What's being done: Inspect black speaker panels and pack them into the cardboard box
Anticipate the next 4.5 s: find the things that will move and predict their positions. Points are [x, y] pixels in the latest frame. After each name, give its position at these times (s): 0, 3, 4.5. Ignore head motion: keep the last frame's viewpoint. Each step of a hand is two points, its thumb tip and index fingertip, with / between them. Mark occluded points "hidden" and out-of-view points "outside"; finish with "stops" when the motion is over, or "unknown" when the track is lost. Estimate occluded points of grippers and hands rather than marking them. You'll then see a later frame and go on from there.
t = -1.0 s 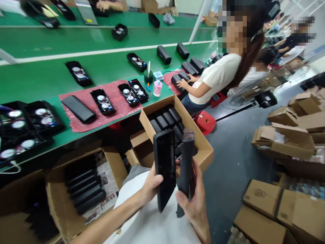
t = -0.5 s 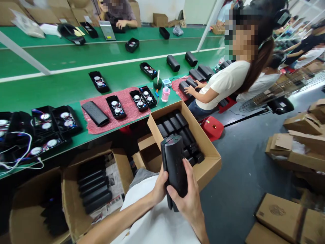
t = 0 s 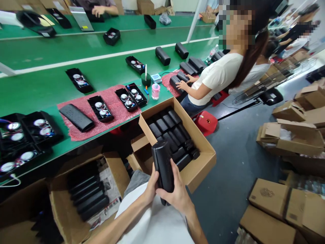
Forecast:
black speaker panel: hidden [101, 190] outside
left hand: [156, 172]/[159, 159] [101, 197]/[102, 196] [107, 222]/[144, 215]
right hand: [159, 189]/[171, 160] [116, 186]/[119, 171] unknown

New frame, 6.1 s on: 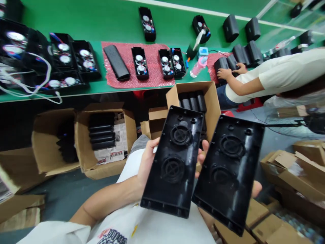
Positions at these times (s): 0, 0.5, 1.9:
black speaker panel: [174, 161] [173, 150] hidden
black speaker panel: hidden [226, 169] [204, 122]
left hand: [165, 137]/[193, 140] [165, 132]/[186, 136] [192, 129]/[189, 122]

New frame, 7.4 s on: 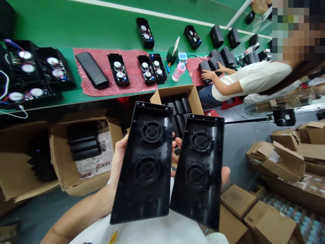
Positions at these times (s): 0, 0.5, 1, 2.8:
black speaker panel: [145, 161] [144, 164] [145, 148] hidden
black speaker panel: hidden [199, 168] [159, 151] hidden
left hand: [135, 132]/[171, 134] [128, 133]/[169, 132] unknown

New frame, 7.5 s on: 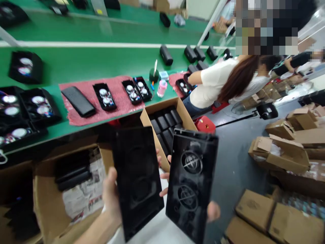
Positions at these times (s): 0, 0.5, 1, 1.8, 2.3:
black speaker panel: [138, 180] [130, 149] [139, 153] hidden hidden
black speaker panel: [191, 184] [145, 155] [150, 163] [175, 158] [178, 164]
right hand: [200, 211]/[171, 164] [143, 178]/[153, 145] [142, 181]/[161, 148] [172, 155]/[179, 157] [176, 156]/[178, 157]

